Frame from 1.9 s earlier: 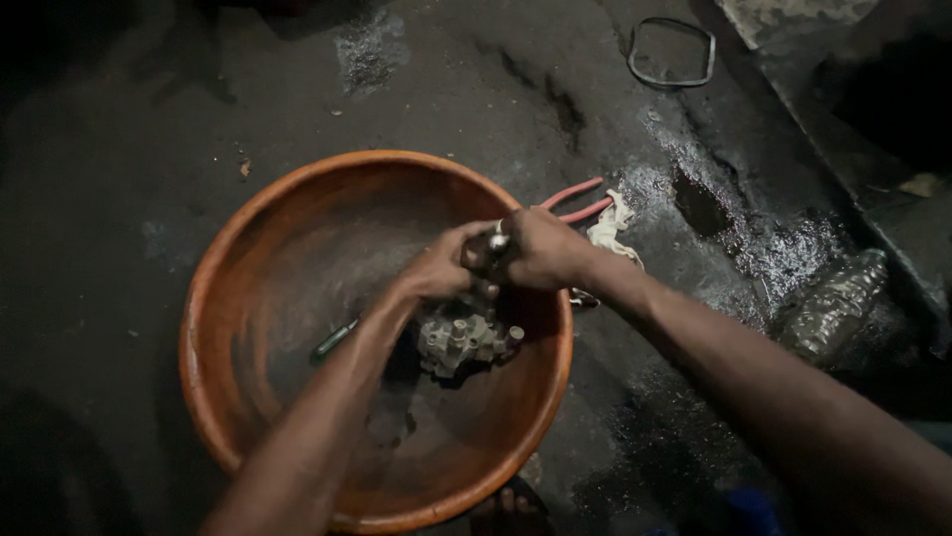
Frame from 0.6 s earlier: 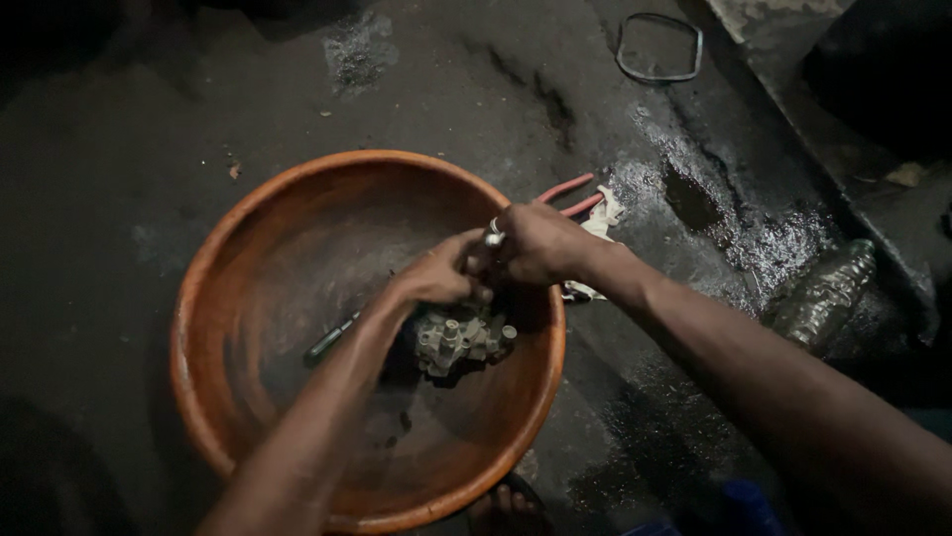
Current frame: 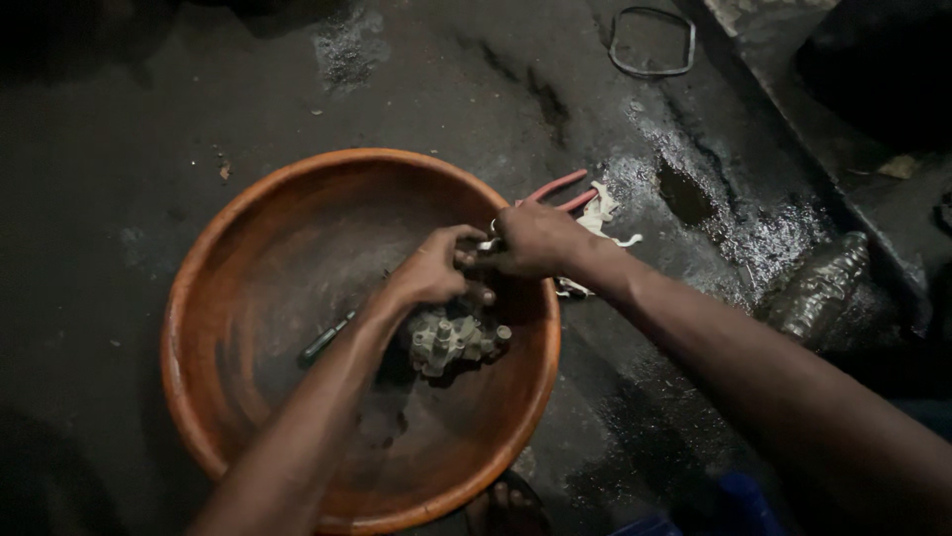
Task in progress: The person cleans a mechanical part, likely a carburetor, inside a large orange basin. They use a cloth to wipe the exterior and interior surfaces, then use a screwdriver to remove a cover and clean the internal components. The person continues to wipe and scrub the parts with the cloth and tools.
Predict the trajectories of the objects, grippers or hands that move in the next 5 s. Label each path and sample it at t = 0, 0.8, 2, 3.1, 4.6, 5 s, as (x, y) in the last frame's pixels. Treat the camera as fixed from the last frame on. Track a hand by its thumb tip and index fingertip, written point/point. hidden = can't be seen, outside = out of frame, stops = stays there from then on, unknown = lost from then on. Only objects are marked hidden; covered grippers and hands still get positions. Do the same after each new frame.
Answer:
grey metal carburetor body: (454, 337) (452, 338) (453, 334) (452, 337) (447, 365) (436, 361)
silver ring spanner: (488, 244) (511, 216) (468, 238) hidden (552, 233) (478, 241)
left hand: (488, 301)/(487, 236) (475, 321)/(479, 253) (460, 272)/(465, 262) (466, 273)/(468, 271) (458, 302)/(459, 286) (465, 306)/(466, 289)
right hand: (485, 266)/(512, 254) (495, 244)/(508, 238) (468, 249)/(491, 240) (481, 240)/(491, 235) (460, 278)/(466, 249) (448, 260)/(487, 252)

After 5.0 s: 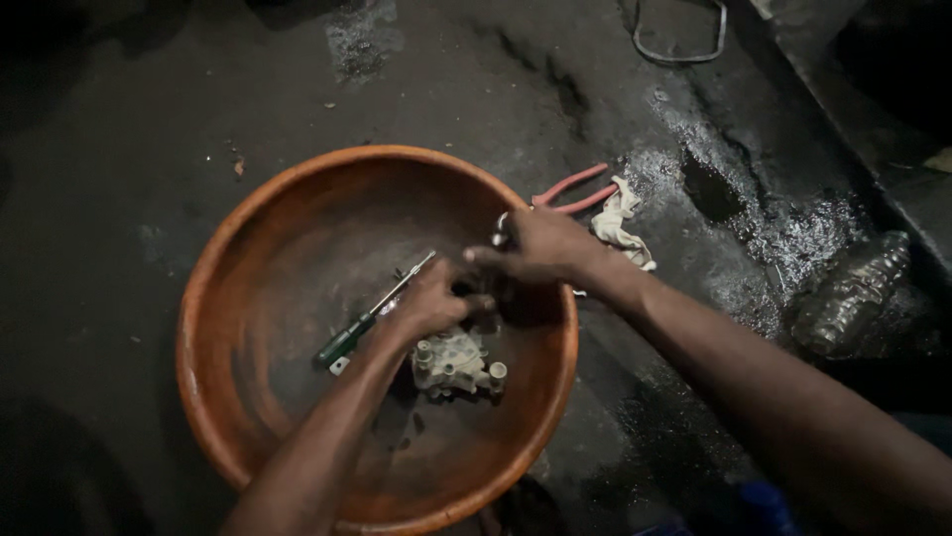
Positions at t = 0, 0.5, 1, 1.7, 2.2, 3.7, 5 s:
silver ring spanner: (500, 240) (494, 260) (499, 258) (501, 253) (540, 214) (554, 211) (553, 210)
left hand: (484, 306)/(485, 288) (495, 305)/(494, 279) (498, 305)/(505, 280) (489, 299)/(493, 254) (510, 291)/(509, 259) (514, 283)/(494, 277) (498, 292)/(496, 261)
right hand: (469, 260)/(508, 251) (498, 288)/(499, 267) (489, 283)/(500, 266) (479, 274)/(517, 258) (522, 244)/(521, 236) (534, 234)/(537, 232) (528, 236)/(534, 228)

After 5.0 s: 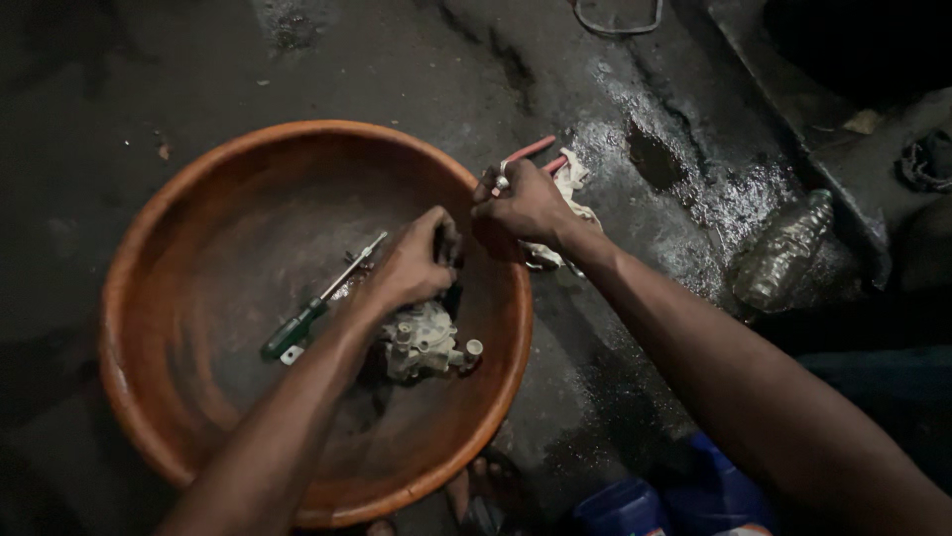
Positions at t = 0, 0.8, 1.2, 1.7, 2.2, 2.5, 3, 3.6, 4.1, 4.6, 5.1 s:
silver ring spanner: (501, 183) (457, 233) (468, 221) (493, 182) (483, 209) (483, 213) (576, 278) (529, 256) stops
metal hex key: hidden hidden (457, 250) (462, 233) (468, 256) (472, 255) (534, 224) (547, 271) (547, 271) (547, 271) hidden
left hand: (452, 271)/(448, 240) (458, 284)/(455, 236) (441, 291)/(452, 241) (441, 288)/(440, 227) (443, 274)/(449, 258) (436, 262)/(424, 249) (406, 280)/(399, 260) (377, 333)/(384, 277) (386, 346)/(395, 288) (382, 337)/(391, 276) (375, 329)/(372, 298)
right hand: (478, 212)/(484, 203) (450, 257)/(469, 239) (466, 255)/(463, 237) (475, 205)/(477, 203) (463, 232)/(486, 220) (469, 244)/(488, 224) (552, 208)/(543, 215) (409, 313)/(402, 282) (412, 299)/(403, 282) (414, 292)/(409, 280) (413, 289)/(410, 276)

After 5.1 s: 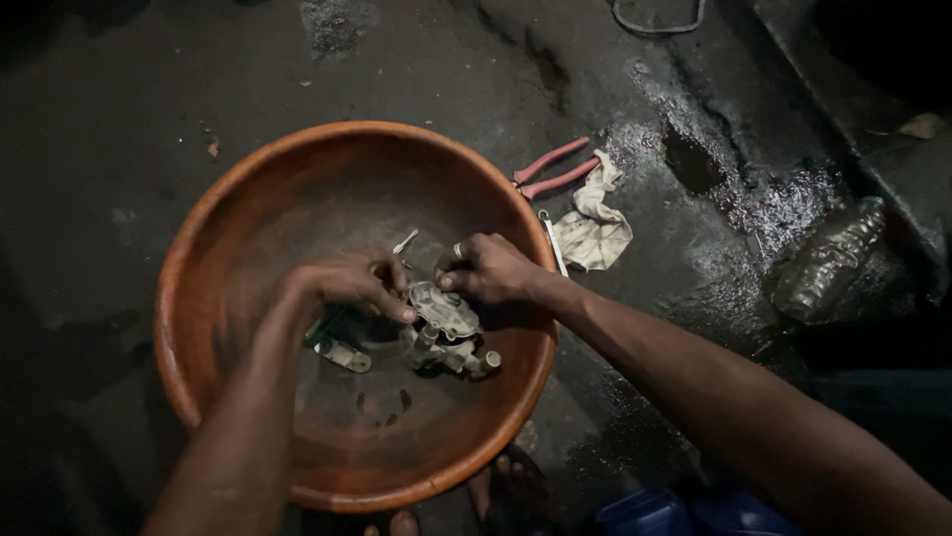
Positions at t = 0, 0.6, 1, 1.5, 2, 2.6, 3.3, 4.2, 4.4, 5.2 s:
round grey metal cover: (443, 310) (449, 306) (460, 269) (467, 242) (426, 254) stops
left hand: (407, 321)/(404, 292) (412, 303)/(414, 304) (405, 306)/(404, 311) (407, 310)/(406, 313) (408, 312)/(405, 317) (410, 335)/(405, 285) (403, 342)/(395, 289) (408, 346)/(401, 275) (409, 342)/(401, 271) (428, 364)/(425, 281)
right hand: (444, 283)/(441, 271) (451, 280)/(448, 271) (461, 243)/(459, 246) (474, 218)/(460, 218) (448, 300)/(438, 280) (456, 306)/(431, 294) (451, 313)/(432, 294) (460, 308)/(428, 297) (468, 318)/(437, 301) (458, 319)/(432, 301)

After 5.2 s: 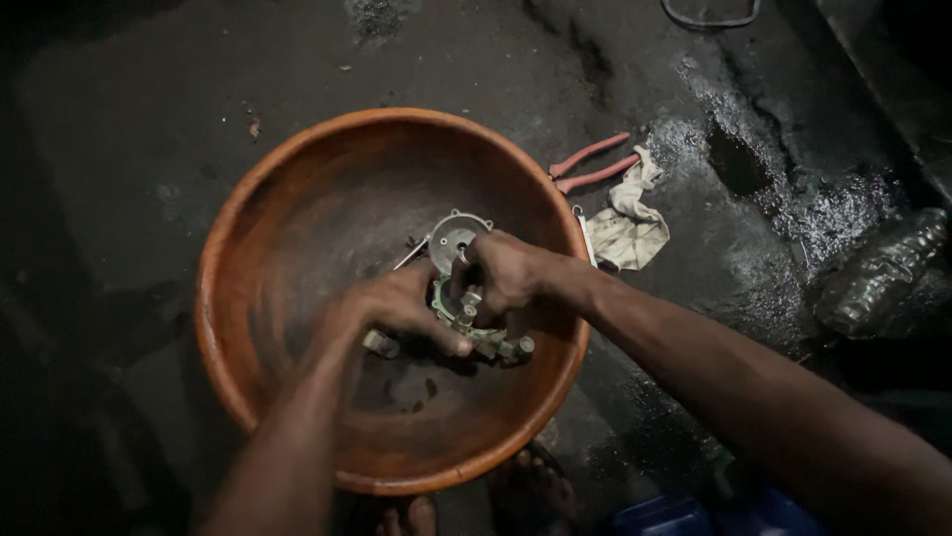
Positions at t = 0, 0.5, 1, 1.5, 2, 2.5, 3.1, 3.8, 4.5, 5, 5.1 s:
black round diaphragm with metal center: (466, 301) (461, 299) (451, 294) (451, 293) (453, 293) (453, 287) (452, 293) (447, 293) (441, 288) (444, 261) (442, 234)
left hand: (456, 356)/(455, 273) (443, 348)/(438, 281) (432, 343)/(425, 282) (438, 344)/(432, 269) (442, 341)/(433, 267) (438, 346)/(424, 274) (440, 349)/(426, 270) (437, 346)/(429, 281) stops
right hand: (486, 312)/(461, 293) (480, 316)/(451, 291) (476, 300)/(451, 286) (483, 317)/(463, 289) (466, 316)/(470, 287) (467, 276)/(463, 265) (465, 304)/(462, 281) (464, 293)/(464, 278) (459, 290)/(453, 272) (456, 268)/(445, 253) (460, 229)/(449, 220)

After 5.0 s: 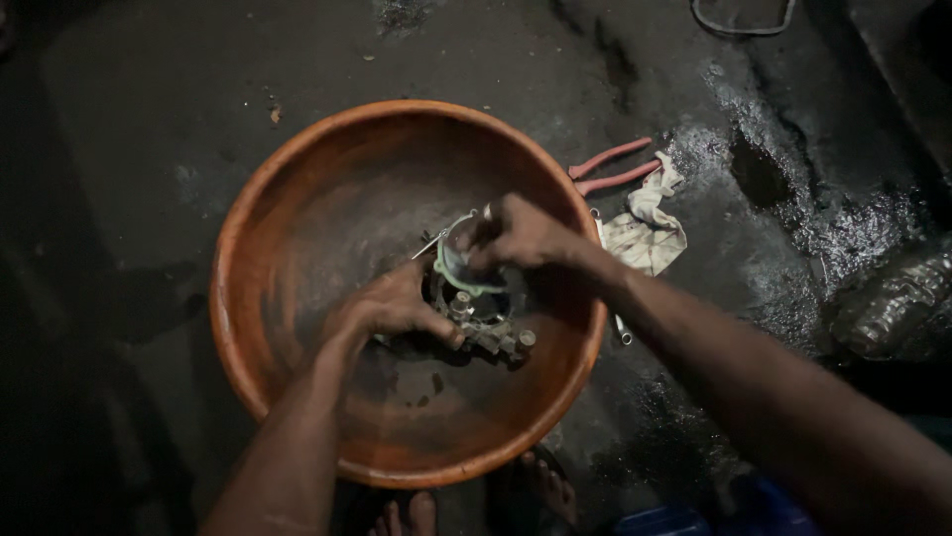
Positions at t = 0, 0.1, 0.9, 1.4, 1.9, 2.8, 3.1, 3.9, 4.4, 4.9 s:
grey metal carburetor body: (479, 317) (478, 311) (488, 319) (488, 319) (484, 314) (535, 295) (537, 273) (583, 261) (847, 150) (922, 134)
black round diaphragm with metal center: (467, 256) (467, 229) (462, 224) (346, 232) (369, 254) (369, 254) (369, 254) (369, 254) (369, 254) hidden
left hand: (450, 343)/(446, 269) (450, 344)/(443, 274) (450, 234)/(424, 197) (340, 198)/(302, 187) (464, 255)/(453, 274) (508, 283)/(503, 280) (499, 262)/(501, 270) (541, 240)/(543, 243) (600, 167)/(586, 156) (712, 174)/(695, 165)
right hand: (476, 264)/(466, 248) (483, 225)/(472, 216) (474, 208)/(460, 207) (513, 326)/(545, 325) (528, 331)/(539, 323) (573, 240)/(563, 213) (568, 205)/(565, 224) (627, 186)/(615, 205) (863, 138)/(921, 85) (881, 162)/(950, 93)

